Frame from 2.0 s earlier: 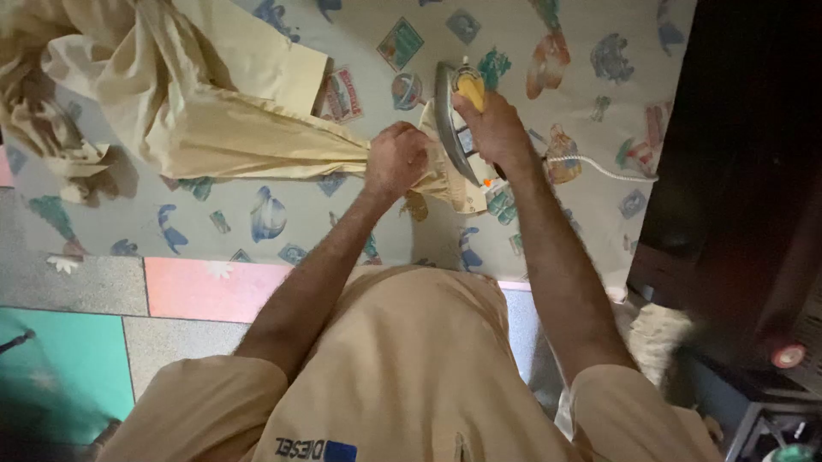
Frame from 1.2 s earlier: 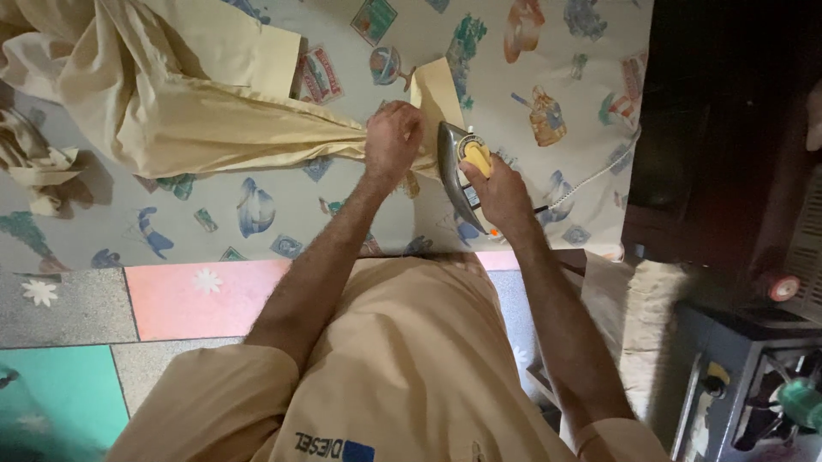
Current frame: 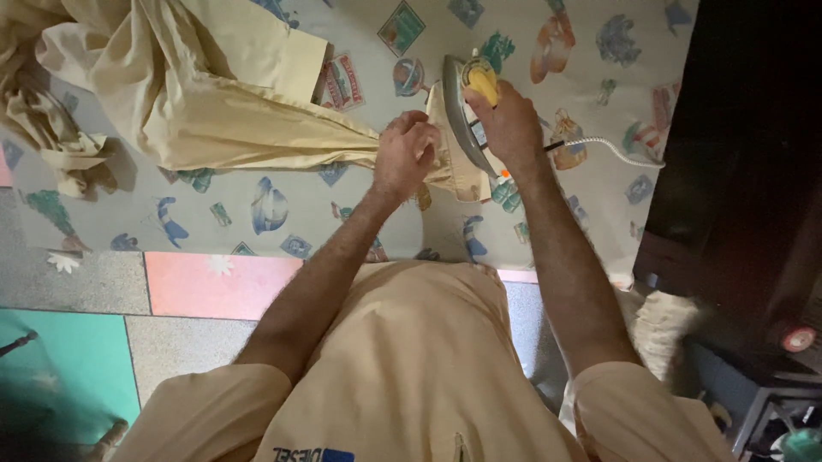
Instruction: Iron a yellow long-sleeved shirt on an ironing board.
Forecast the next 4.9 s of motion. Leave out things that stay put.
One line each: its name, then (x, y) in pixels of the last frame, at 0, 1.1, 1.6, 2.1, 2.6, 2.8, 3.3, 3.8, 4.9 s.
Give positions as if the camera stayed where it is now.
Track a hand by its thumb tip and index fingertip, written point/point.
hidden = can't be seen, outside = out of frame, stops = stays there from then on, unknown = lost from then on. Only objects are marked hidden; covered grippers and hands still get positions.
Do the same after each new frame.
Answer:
iron with yellow handle: (471, 115) (489, 97) (572, 15) (600, 35) (602, 69) stops
yellow long-sleeved shirt: (186, 90) (192, 75) (188, 74) (211, 67) (197, 87) (186, 96) (173, 98) stops
left hand: (427, 150)/(433, 135) (446, 124)/(431, 87) (466, 124)/(451, 105) (496, 127)/(496, 124) (490, 156)/(478, 156) (494, 182)/(484, 172) (463, 224)/(460, 217) (458, 254)/(468, 239) (396, 147)/(409, 138)
right hand: (469, 92)/(492, 99) (480, 85)/(499, 89) (566, 12)/(569, 24) (577, 70)/(595, 59) (556, 142)/(584, 125) (483, 193)/(496, 154) (508, 197)/(522, 186) (486, 203)/(490, 187) (488, 186)/(491, 167)

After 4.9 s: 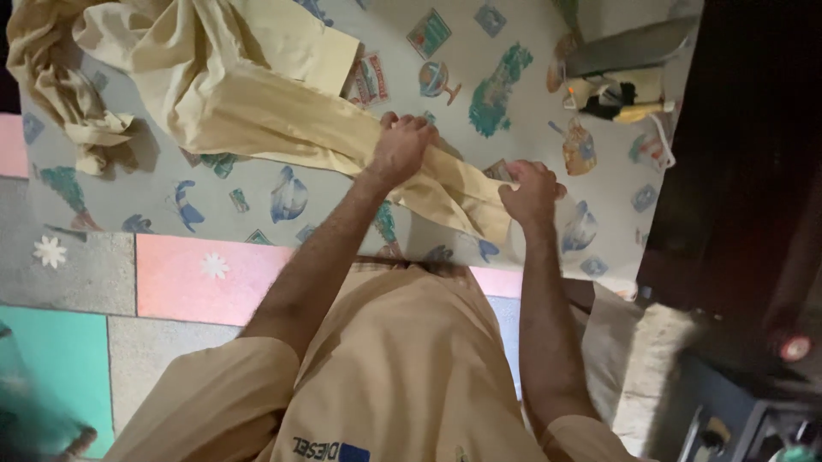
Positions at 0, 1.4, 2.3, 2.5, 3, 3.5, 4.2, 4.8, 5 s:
yellow long-sleeved shirt: (218, 77) (132, 27) (189, 64) (193, 60) (201, 66) (202, 73) (203, 86) stops
left hand: (420, 145)/(432, 137) (150, 69)/(132, 48) (360, 135)/(365, 123) (373, 135)/(378, 128) (386, 111)/(386, 111) (424, 132)/(431, 125) (442, 206)/(442, 197) (426, 142)/(428, 136) (419, 137)/(424, 131)
right hand: (505, 188)/(509, 170) outside (452, 148)/(449, 142) (483, 165)/(485, 163) (502, 178)/(510, 176) (514, 176)/(524, 148) (506, 207)/(514, 182) (516, 176)/(527, 163) (512, 194)/(527, 168)

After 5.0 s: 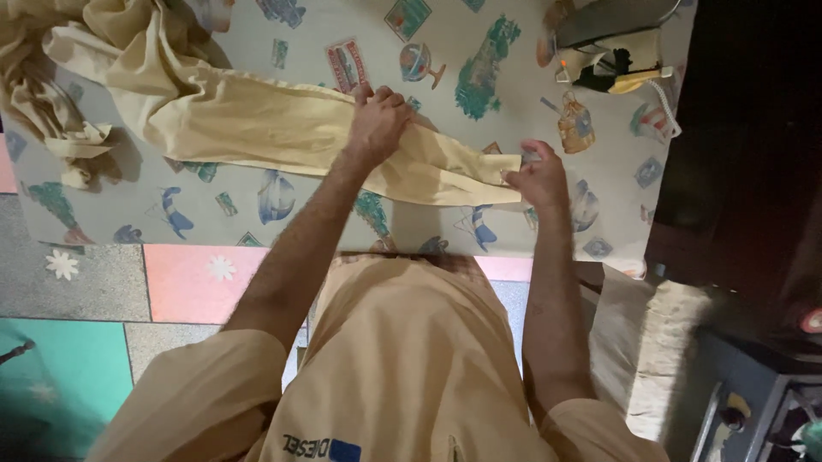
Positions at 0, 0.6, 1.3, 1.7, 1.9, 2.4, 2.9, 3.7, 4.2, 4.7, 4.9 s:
yellow long-sleeved shirt: (169, 87) (176, 83) (177, 84) (176, 82) (178, 82) (180, 79) (175, 79) (162, 81) (157, 77) (154, 77) (150, 77)
left hand: (404, 123)/(409, 116) (461, 149)/(466, 139) (456, 147)/(456, 144) (459, 133)/(467, 134) (462, 130)/(469, 132) (465, 135)/(472, 131) (416, 124)/(419, 114) (328, 99)/(332, 95) (333, 71)/(333, 67) (288, 88)/(280, 70) (250, 80)/(250, 69)
right hand: (505, 176)/(520, 147) (503, 163)/(510, 154) (504, 167)/(514, 159) (511, 160)/(526, 147) (508, 161)/(521, 149) (485, 148)/(490, 135) (480, 141)/(481, 139) (390, 114)/(388, 109) (395, 102)/(398, 102) (398, 106)/(405, 105) (399, 105)/(406, 107)

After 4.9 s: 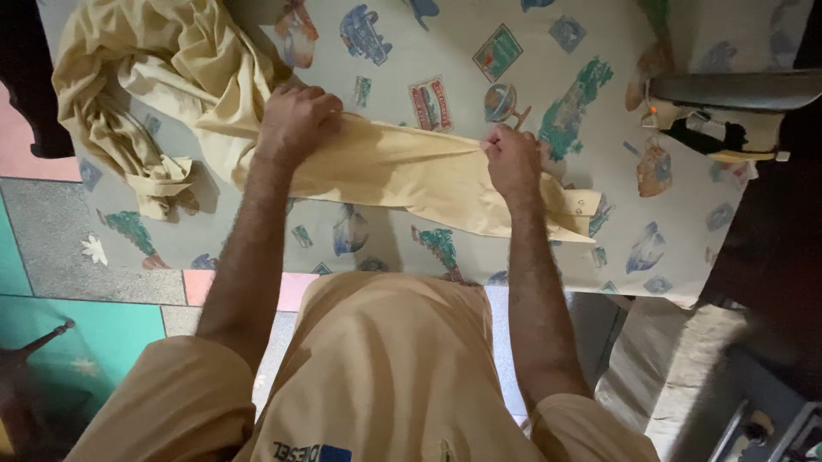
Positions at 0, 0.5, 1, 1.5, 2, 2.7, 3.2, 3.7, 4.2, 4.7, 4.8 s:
yellow long-sleeved shirt: (242, 122) (247, 108) (254, 121) (217, 118) (237, 116) (242, 117) (222, 112) (213, 111) (220, 108) (217, 103) (217, 101)
left hand: (336, 120)/(337, 110) (344, 80)/(339, 76) (188, 132)/(175, 134) (63, 90)/(89, 116) (273, 186)/(269, 184) (235, 192)/(226, 189) (295, 108)/(290, 85) (326, 80)/(327, 73) (330, 67)/(329, 58) (330, 56)/(328, 46) (329, 55)/(329, 44)
right hand: (481, 145)/(487, 146) (501, 146)/(503, 139) (328, 161)/(338, 127) (288, 174)/(277, 146) (347, 123)/(352, 96) (331, 95)/(335, 83) (338, 86)/(334, 69) (425, 125)/(426, 114) (484, 140)/(492, 140) (493, 126)/(500, 125) (492, 121)/(501, 121)

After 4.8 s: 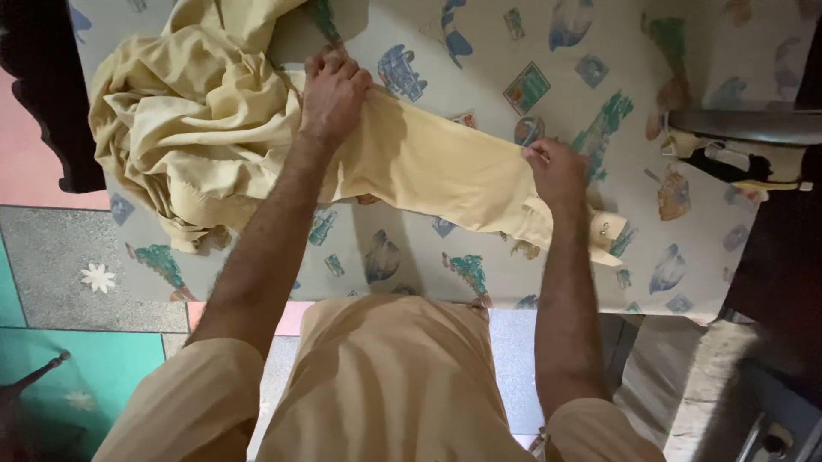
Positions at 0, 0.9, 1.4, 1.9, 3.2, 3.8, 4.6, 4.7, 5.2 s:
yellow long-sleeved shirt: (259, 135) (279, 135) (272, 132) (268, 138) (291, 141) (290, 145) stops
left hand: (367, 89)/(367, 79) (424, 196)/(427, 116) (340, 199)/(335, 184) (326, 202)/(333, 185) (368, 192)/(376, 189) (367, 185)/(372, 190) (361, 202)/(362, 207) (364, 200)/(361, 200) (373, 203)/(358, 206)
right hand: (525, 149)/(532, 149) (455, 194)/(486, 154) (447, 222)/(449, 202) (477, 216)/(470, 201) (398, 176)/(391, 157) (412, 145)/(381, 119) (403, 148)/(379, 119) stops

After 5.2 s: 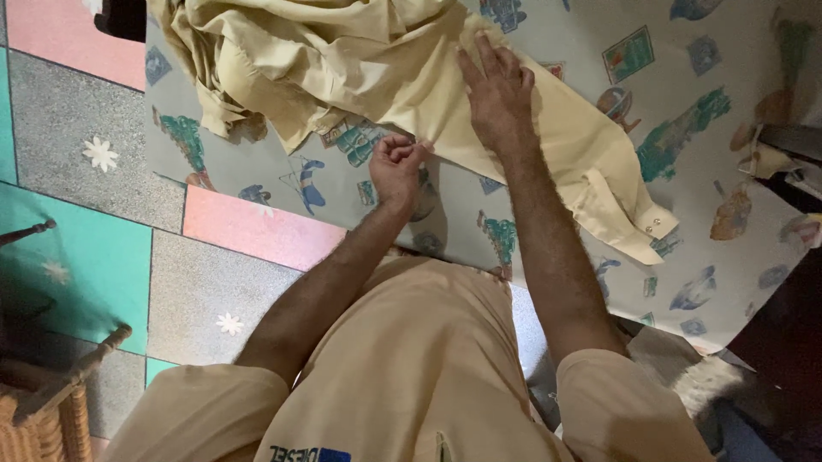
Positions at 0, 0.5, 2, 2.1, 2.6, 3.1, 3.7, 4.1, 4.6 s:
yellow long-sleeved shirt: (355, 58) (355, 53) (352, 48) (355, 46) (354, 51) (354, 51) (356, 47) (345, 49) (341, 26)
left hand: (424, 142)/(407, 141) (378, 121)/(390, 132) (371, 93)/(354, 92) (372, 95)/(355, 97) (375, 98)/(353, 94) (375, 97)/(353, 93) (376, 122)/(357, 129) (442, 43)/(454, 24) outside
right hand: (472, 93)/(460, 52) (472, 89)/(461, 51) (451, 159)/(455, 145) (454, 161)/(457, 152) (480, 164)/(476, 153) (500, 184)/(506, 162) (517, 179)/(518, 165) (484, 118)/(500, 74) (446, 111)/(492, 63)

